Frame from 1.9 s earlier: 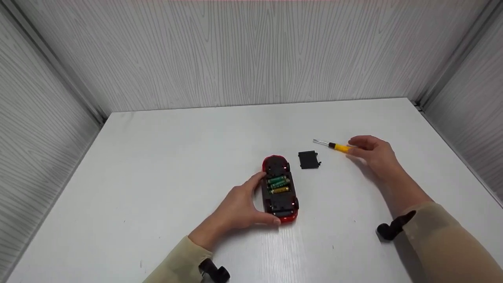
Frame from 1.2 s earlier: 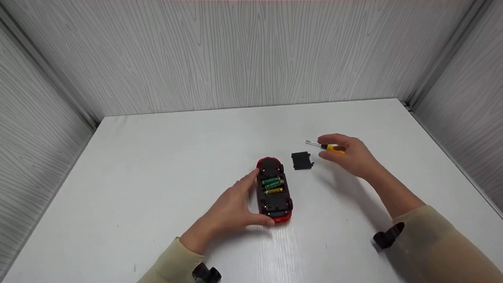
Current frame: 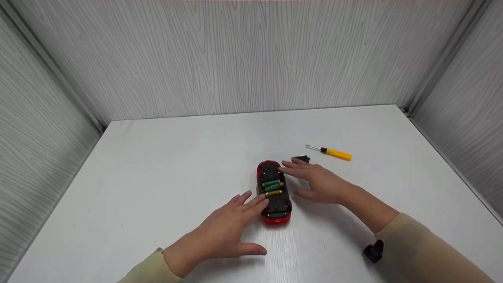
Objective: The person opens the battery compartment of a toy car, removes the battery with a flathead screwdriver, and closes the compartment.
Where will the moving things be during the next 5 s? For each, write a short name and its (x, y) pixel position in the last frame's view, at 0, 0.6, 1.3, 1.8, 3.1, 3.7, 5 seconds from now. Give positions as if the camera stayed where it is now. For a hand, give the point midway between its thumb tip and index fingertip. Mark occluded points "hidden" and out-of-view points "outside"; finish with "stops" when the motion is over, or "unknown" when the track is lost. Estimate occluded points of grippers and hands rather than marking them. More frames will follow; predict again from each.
yellow battery: hidden (273, 193) (269, 193) (265, 192) (261, 190) stops

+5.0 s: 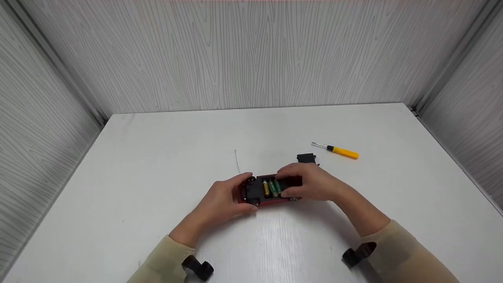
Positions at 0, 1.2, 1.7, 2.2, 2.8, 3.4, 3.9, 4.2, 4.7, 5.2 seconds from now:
green battery: (277, 186) (277, 185) (279, 188) (279, 187) (304, 166) (328, 167) stops
right hand: (275, 183) (276, 182) (275, 186) (275, 184) (302, 165) (324, 165) stops

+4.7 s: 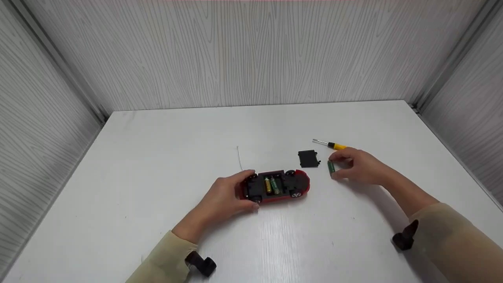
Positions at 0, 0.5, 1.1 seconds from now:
right hand: (328, 164) (327, 163) (323, 152)

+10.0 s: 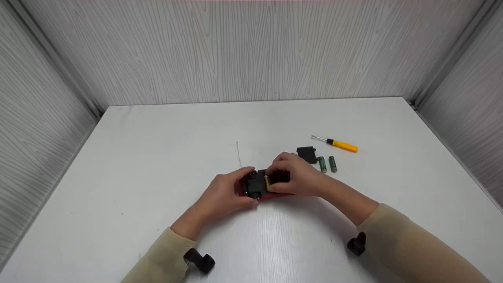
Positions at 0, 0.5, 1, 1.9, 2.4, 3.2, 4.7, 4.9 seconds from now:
yellow battery: (267, 182) (267, 181) (268, 183) (268, 182) (285, 164) (336, 156) (343, 165) (342, 165)
right hand: (265, 179) (265, 178) (265, 180) (265, 180) (283, 163) (332, 153) (338, 162) (338, 161)

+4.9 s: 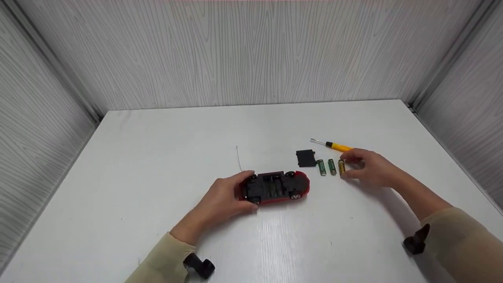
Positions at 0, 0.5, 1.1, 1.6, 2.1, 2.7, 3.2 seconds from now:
right hand: (337, 164) (337, 163) (325, 149) (310, 150) (304, 153) (305, 154) (306, 149)

